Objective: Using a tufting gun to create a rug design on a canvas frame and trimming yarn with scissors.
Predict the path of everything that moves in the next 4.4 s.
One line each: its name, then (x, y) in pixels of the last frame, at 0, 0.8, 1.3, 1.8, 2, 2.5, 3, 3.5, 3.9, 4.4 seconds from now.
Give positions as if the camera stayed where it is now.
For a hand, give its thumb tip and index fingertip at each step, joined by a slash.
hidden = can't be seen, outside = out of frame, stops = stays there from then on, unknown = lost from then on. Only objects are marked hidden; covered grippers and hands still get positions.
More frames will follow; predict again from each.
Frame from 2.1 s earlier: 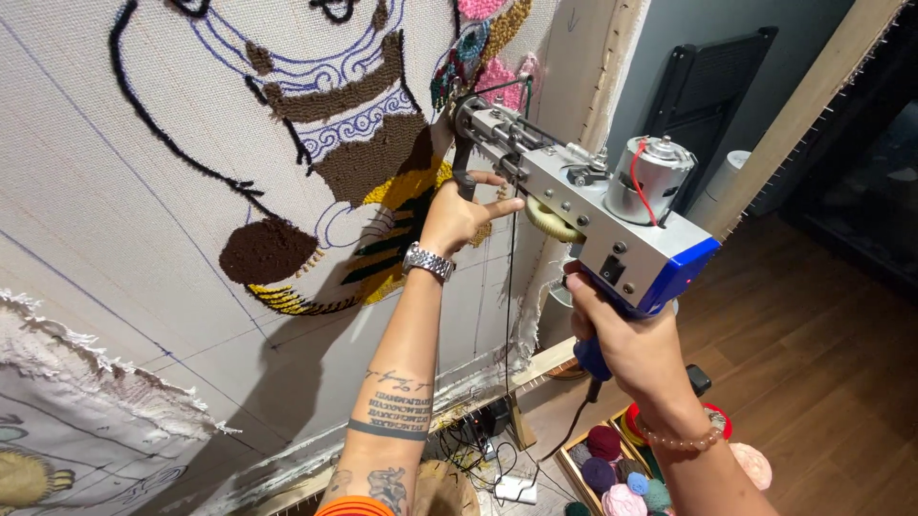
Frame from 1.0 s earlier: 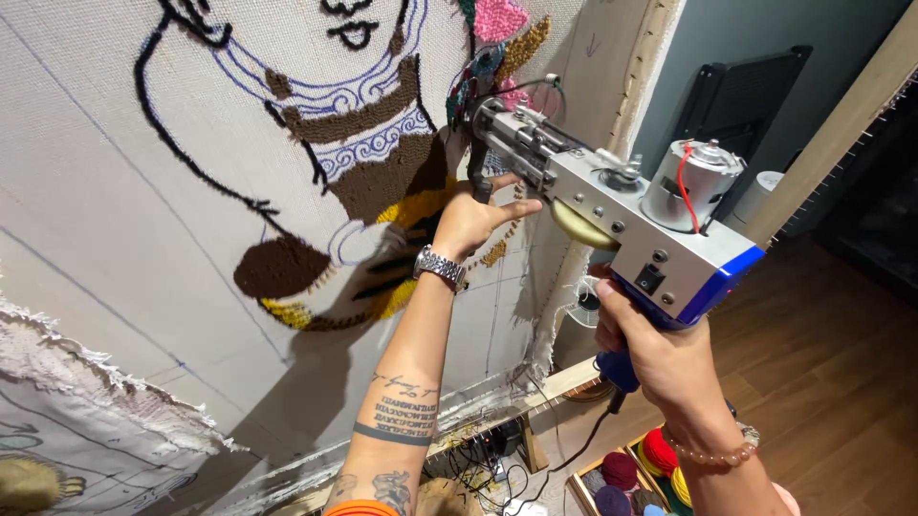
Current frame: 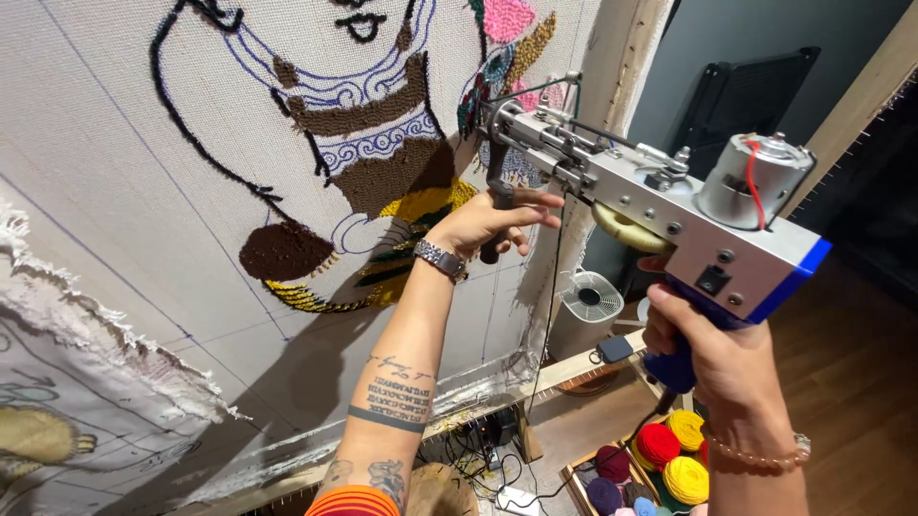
silver and blue tufting gun: (678, 229) (706, 255) (774, 252) (757, 261) (746, 259) (706, 237) (693, 232) (669, 220) (612, 203) (616, 196)
left hand: (540, 215)/(557, 204) (571, 235)/(592, 225) (624, 224)/(614, 229) (469, 150)/(492, 153) (511, 196)/(520, 212) (565, 234)/(565, 210) (571, 225)/(571, 213) (568, 218)/(565, 206) (552, 199)/(542, 189) (545, 182)/(535, 171)
right hand: (654, 293)/(649, 274) (694, 330)/(704, 303) (746, 328)/(744, 319) (732, 328)/(718, 299) (725, 329)/(714, 299) (694, 311)/(706, 294) (686, 303)/(692, 274) (668, 293)/(678, 260) (611, 274)/(613, 283) (601, 258)/(600, 260)

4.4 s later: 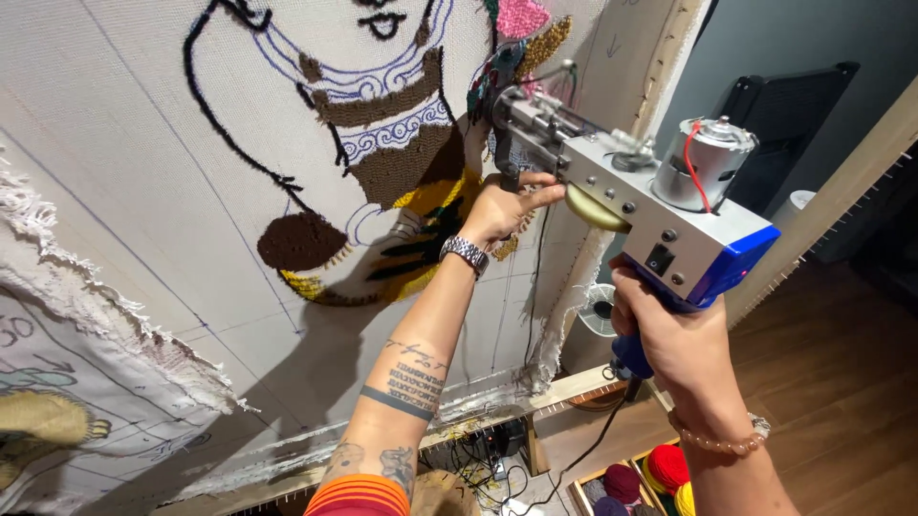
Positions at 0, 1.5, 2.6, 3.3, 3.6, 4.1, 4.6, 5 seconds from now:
silver and blue tufting gun: (634, 209) (849, 275) (730, 255) (679, 230) (636, 226) (638, 217) (671, 215) (752, 249)
left hand: (562, 192)/(552, 180) (506, 128)/(522, 133) (602, 250)/(590, 249) (592, 236)/(585, 229) (578, 214)/(568, 202) (569, 203)/(547, 189) (579, 203)/(579, 194) (605, 237)/(607, 226)
right hand: (616, 272)/(614, 275) (807, 346)/(818, 319) (724, 337)/(734, 316) (676, 306)/(678, 289) (638, 295)/(636, 299) (635, 275)/(630, 280) (660, 282)/(670, 261) (733, 319)/(727, 291)

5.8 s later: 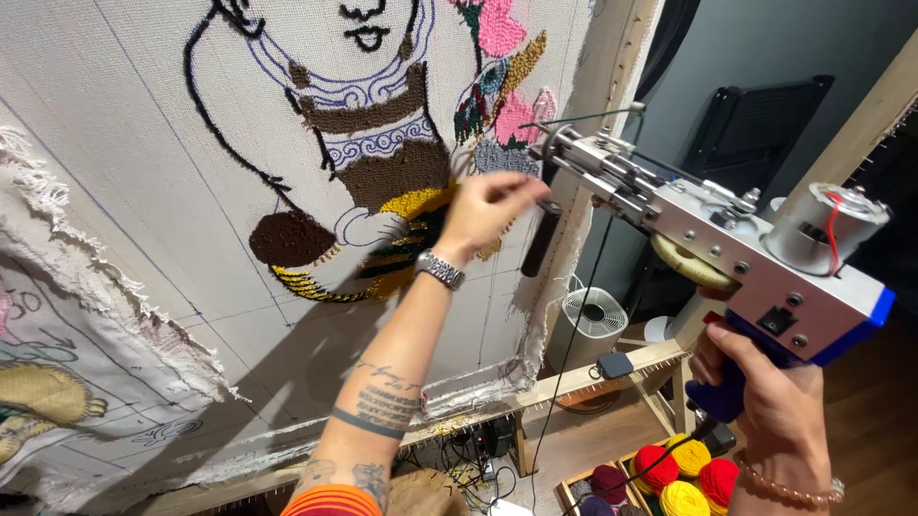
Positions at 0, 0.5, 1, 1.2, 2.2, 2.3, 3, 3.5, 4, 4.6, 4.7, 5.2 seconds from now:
silver and blue tufting gun: (742, 264) (746, 265) (724, 257) (691, 245) (648, 221) (640, 217) (584, 213) (589, 199) (658, 225) (681, 240) (684, 242) (697, 250)
left hand: (545, 191)/(543, 186) (481, 132)/(480, 123) (518, 208)/(511, 195) (562, 235)/(570, 218) (552, 233)/(551, 232) (550, 231)/(547, 229) (528, 207)/(524, 198) (528, 187)/(525, 177) (532, 217)/(551, 220) (549, 237)/(564, 229) (542, 233)/(542, 221) (479, 131)/(470, 117)
right hand: (710, 325)/(726, 333) (718, 328)/(732, 324) (697, 320)/(704, 311) (669, 312)/(677, 308) (621, 284)/(617, 261) (616, 283)/(612, 260) (557, 275)/(554, 272) (561, 253)/(559, 261) (631, 289)/(622, 260) (654, 307)/(646, 280) (659, 308)/(656, 288) (670, 317)/(687, 299)

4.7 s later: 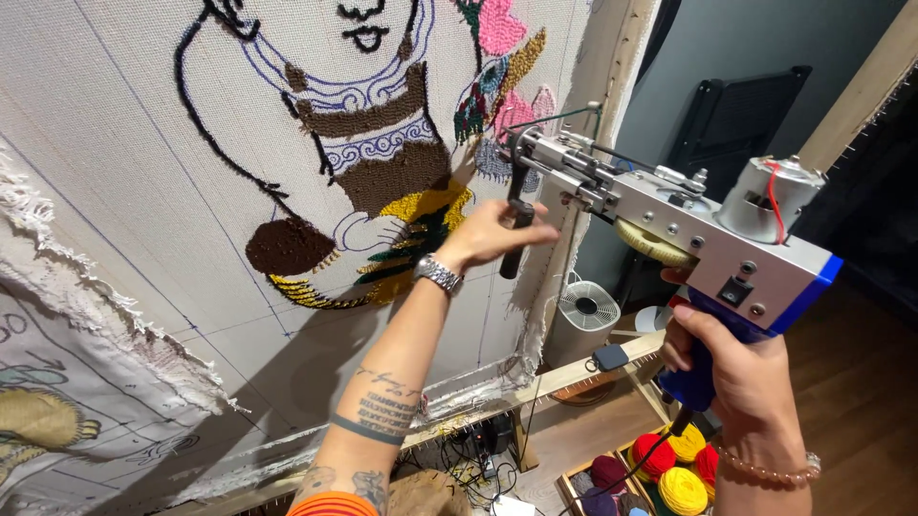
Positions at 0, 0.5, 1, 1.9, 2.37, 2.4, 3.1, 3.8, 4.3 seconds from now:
silver and blue tufting gun: (697, 239) (712, 247) (710, 250) (670, 235) (660, 230) (660, 230) (578, 224) (590, 209) (616, 205)
left hand: (552, 234)/(548, 221) (484, 132)/(474, 118) (458, 142)/(460, 139) (562, 228)/(562, 227) (559, 225)/(556, 224) (559, 225)/(555, 224) (527, 204)/(526, 203) (471, 205)/(524, 193) (535, 194)/(529, 186)
right hand: (678, 306)/(673, 286) (688, 314)/(703, 295) (688, 317)/(698, 298) (649, 300)/(653, 286) (638, 297)/(636, 282) (637, 298)/(636, 284) (559, 285)/(579, 275) (557, 259)/(561, 259) (585, 259)/(589, 269)

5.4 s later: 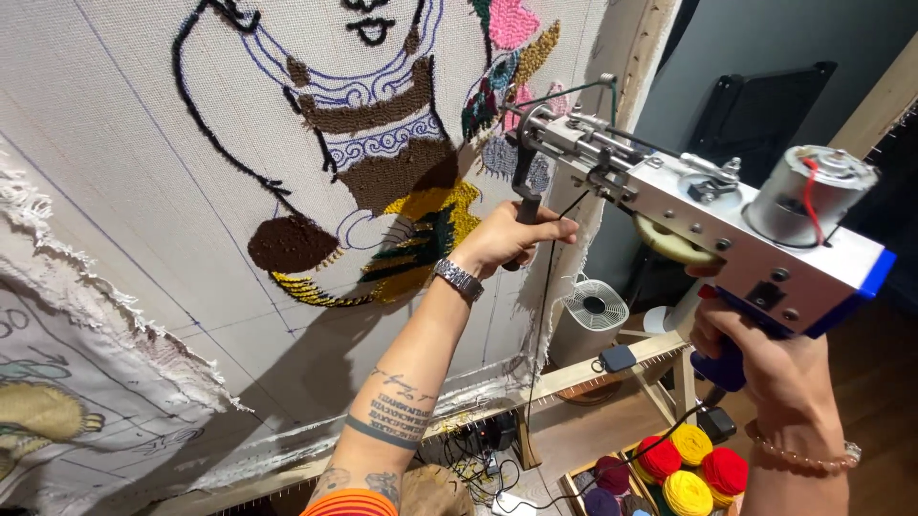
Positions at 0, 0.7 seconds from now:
silver and blue tufting gun: (726, 241) (708, 246)
left hand: (569, 225)/(575, 229) (572, 242)/(574, 206)
right hand: (704, 305)/(692, 274) (704, 312)/(712, 289)

